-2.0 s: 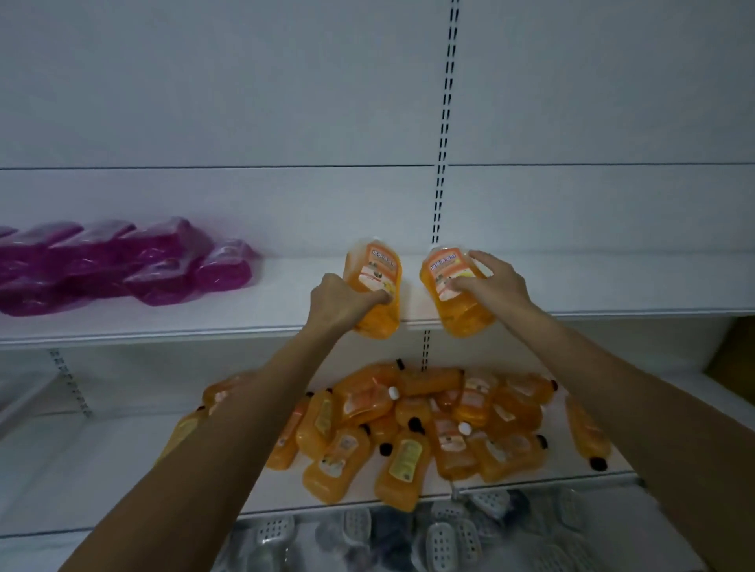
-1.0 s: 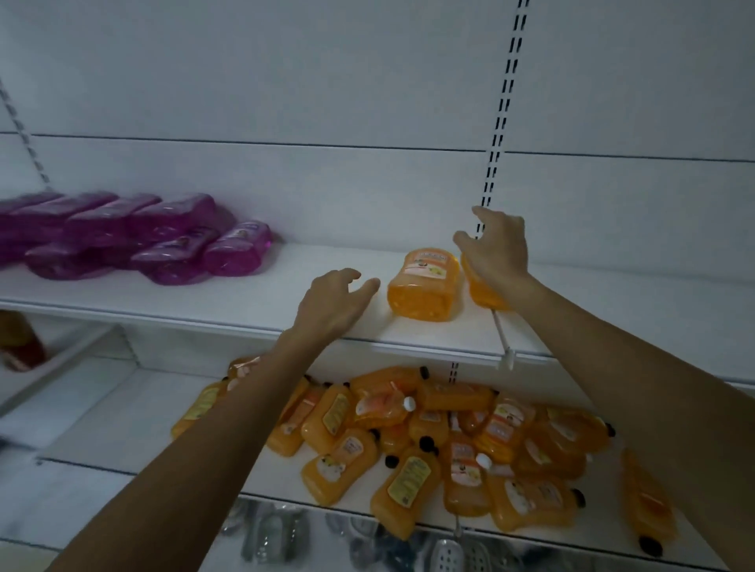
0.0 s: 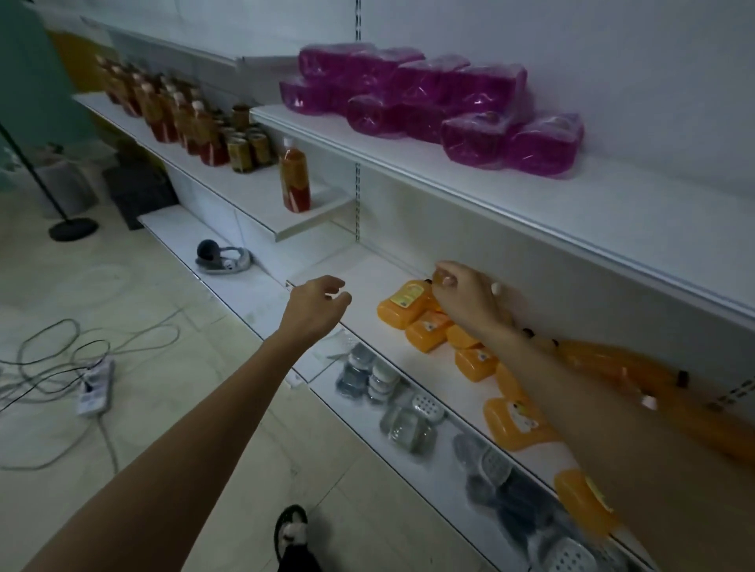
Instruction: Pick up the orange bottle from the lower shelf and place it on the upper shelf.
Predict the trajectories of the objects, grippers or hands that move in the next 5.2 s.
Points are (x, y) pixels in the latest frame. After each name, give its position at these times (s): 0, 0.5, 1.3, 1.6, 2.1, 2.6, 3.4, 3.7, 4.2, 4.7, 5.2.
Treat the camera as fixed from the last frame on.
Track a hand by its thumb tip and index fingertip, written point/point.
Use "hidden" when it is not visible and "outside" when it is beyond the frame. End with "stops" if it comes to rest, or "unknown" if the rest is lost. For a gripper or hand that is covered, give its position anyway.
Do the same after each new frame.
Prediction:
clear orange bottle with white cap: (459, 278) (459, 278) (470, 280) (470, 281) (416, 254) (581, 407) hidden hidden outside outside outside
clear orange bottle with white cap: (460, 297) (460, 297) (461, 295) (463, 299) (467, 303) outside hidden hidden outside outside outside
left hand: (347, 290)/(342, 279) (391, 257)/(395, 255) (451, 282)/(461, 267) (454, 288)/(462, 273) (408, 254)/(423, 262) (585, 415)/(610, 413) unknown
right hand: (434, 286)/(433, 266) (464, 293)/(465, 299) (450, 287)/(487, 307) (454, 294)/(491, 311) (464, 303)/(503, 315) outside unknown

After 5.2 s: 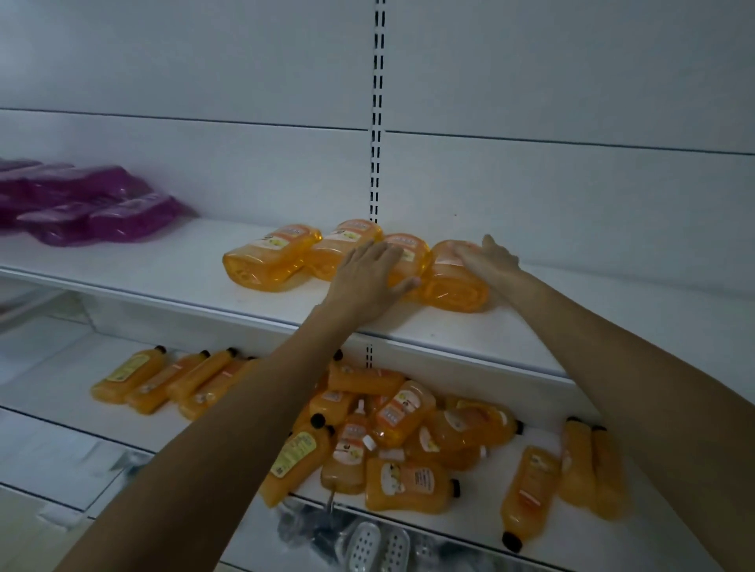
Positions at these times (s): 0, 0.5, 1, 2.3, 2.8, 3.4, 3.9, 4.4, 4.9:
clear orange bottle with white cap: (403, 259) (391, 277) stops
clear orange bottle with white cap: (289, 384) (289, 384) hidden (288, 385) (284, 374) (302, 425) (283, 447) (278, 440) (210, 409)
clear orange bottle with white cap: (400, 414) (400, 414) (400, 414) (400, 414) (400, 414) (400, 414) (402, 411) (365, 399) (308, 443)
left hand: (416, 275)/(401, 244) (223, 292)/(231, 268) (86, 443)/(107, 422) (204, 423)/(206, 414) (198, 399)/(201, 388) (304, 422)/(300, 403) (295, 449)/(274, 425) (289, 436)/(265, 417) (210, 411)/(196, 374)
right hand: (439, 239)/(473, 239) (293, 223)/(308, 182) (175, 368)/(173, 342) (284, 381)/(301, 390) (280, 367)/(299, 369) (344, 402)/(342, 410) (377, 450)/(376, 399) (352, 416)/(367, 379) (310, 428)/(317, 400)

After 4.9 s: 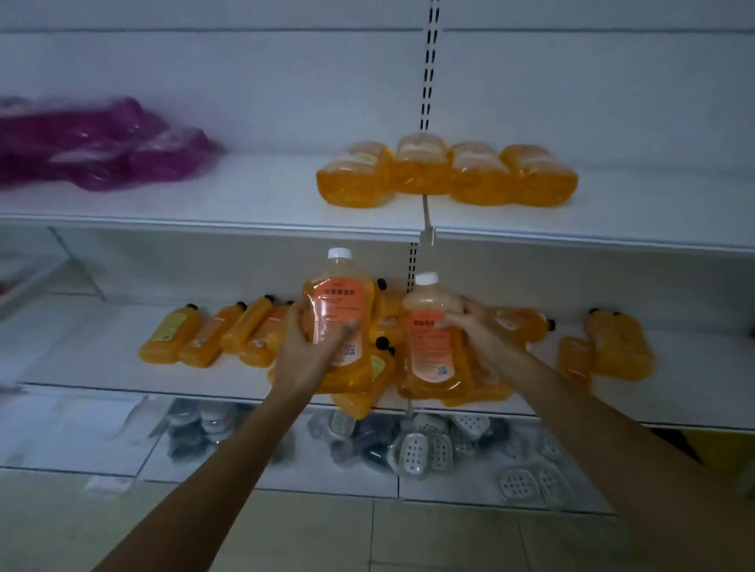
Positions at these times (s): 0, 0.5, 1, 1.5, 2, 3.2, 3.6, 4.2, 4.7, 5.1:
clear orange bottle with white cap: (340, 321) (317, 198) (343, 114) (389, 138) (393, 131) stops
clear orange bottle with white cap: (432, 339) (466, 224) (468, 116) (454, 137) (457, 129) stops
clear orange bottle with white cap: (416, 363) (416, 363) (416, 363) (416, 363) (416, 363) (416, 363) (416, 363) (420, 363) (418, 362) (449, 351)
clear orange bottle with white cap: (513, 324) (513, 324) (513, 324) (513, 324) (513, 324) (513, 324) (513, 324) (511, 329) (536, 336) (595, 352)
left hand: (352, 318)/(313, 294) (330, 182)/(290, 169) (349, 95)/(319, 100) (399, 100)/(365, 117) (363, 90)/(348, 80) (452, 359)/(455, 361) (423, 355)/(412, 356) (440, 369)/(408, 363) (434, 350)/(399, 361) (459, 339)/(430, 337)
right hand: (431, 325)/(427, 303) (477, 159)/(486, 124) (443, 82)/(465, 70) (429, 97)/(444, 124) (462, 82)/(485, 70) (573, 358)/(574, 348) (520, 338)/(523, 337) (510, 322)/(513, 339) (535, 328)/(528, 333) (591, 323)/(579, 300)

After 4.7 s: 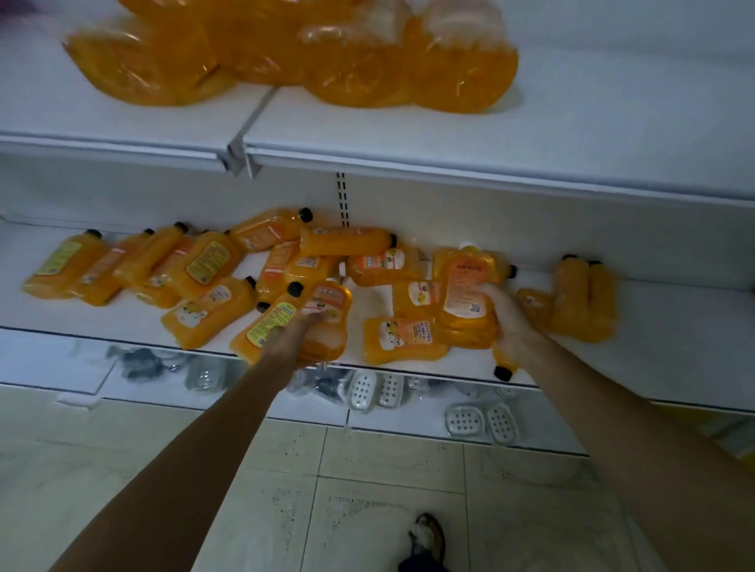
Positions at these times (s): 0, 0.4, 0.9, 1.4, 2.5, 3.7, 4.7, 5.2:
clear orange bottle with white cap: (323, 318) (318, 326) (380, 301) outside outside (604, 84) outside outside
clear orange bottle with white cap: (466, 297) (480, 346) (693, 172) (613, 97) (504, 77) stops
left hand: (329, 311)/(299, 317) (304, 318)/(290, 307) (324, 323)/(335, 246) outside outside (419, 71)/(404, 40) (305, 82)/(312, 56) (312, 107)/(318, 84)
right hand: (466, 286)/(460, 290) (487, 311)/(488, 270) (723, 73)/outside (614, 24)/(611, 63) outside (570, 45)/(598, 31) outside outside

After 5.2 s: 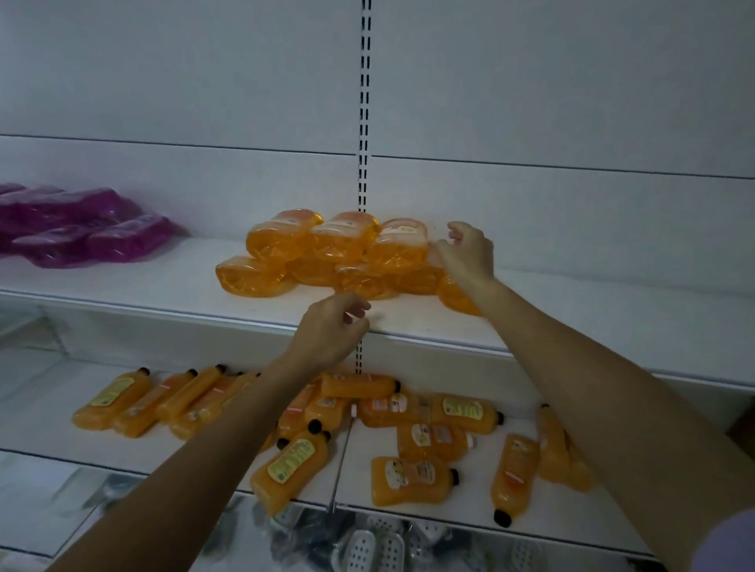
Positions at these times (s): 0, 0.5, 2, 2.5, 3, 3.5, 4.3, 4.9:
clear orange bottle with white cap: (433, 440) (433, 440) (433, 438) (452, 431) (481, 429) (471, 421) (233, 357) (387, 190)
clear orange bottle with white cap: (390, 408) (390, 408) (390, 408) (390, 406) (380, 407) (367, 409) (94, 352) (297, 186)
left hand: (369, 311)/(371, 298) (421, 387)/(428, 376) (388, 487)/(388, 472) (381, 412)/(368, 422) unknown
right hand: (437, 238)/(448, 223) (524, 346)/(525, 340) (437, 422)/(450, 443) (448, 423)/(455, 420) (493, 429)/(492, 425) (470, 413)/(476, 420) (230, 310)/(245, 297) (371, 147)/(385, 154)

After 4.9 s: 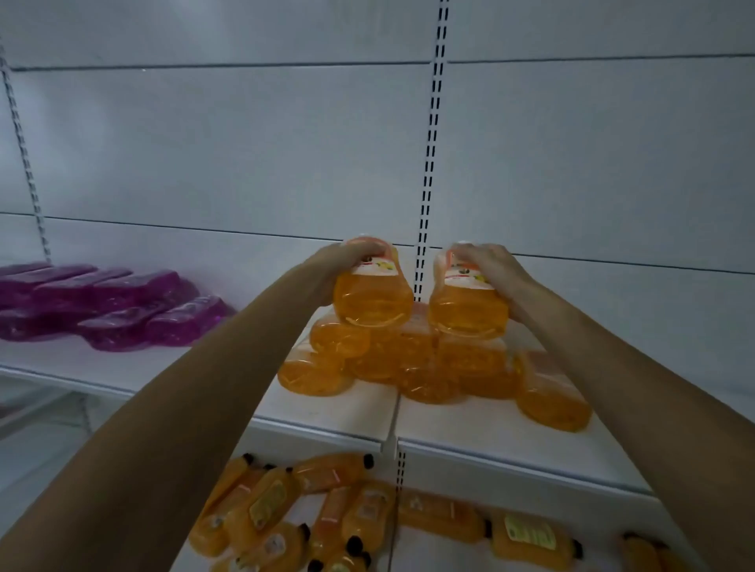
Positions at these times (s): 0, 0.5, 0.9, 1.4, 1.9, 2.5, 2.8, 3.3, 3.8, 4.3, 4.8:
clear orange bottle with white cap: (467, 291) (442, 312) stops
clear orange bottle with white cap: (373, 284) (374, 302) stops
orange bottle with black cap: (274, 550) (274, 550) (274, 550) (274, 550) (274, 550) (274, 550) (263, 565) outside outside (737, 437) (679, 394)
left hand: (388, 248)/(377, 259) (394, 271)/(375, 283) (371, 263)/(368, 271) (214, 299)/(223, 290) (50, 492)/(71, 479) outside (248, 556)/(229, 545) outside outside outside/(715, 421) outside/(664, 377)
right hand: (448, 247)/(455, 252) (433, 280)/(446, 296) (454, 261)/(470, 257) (322, 260)/(340, 228) (144, 465)/(138, 429) outside outside outside outside outside outside

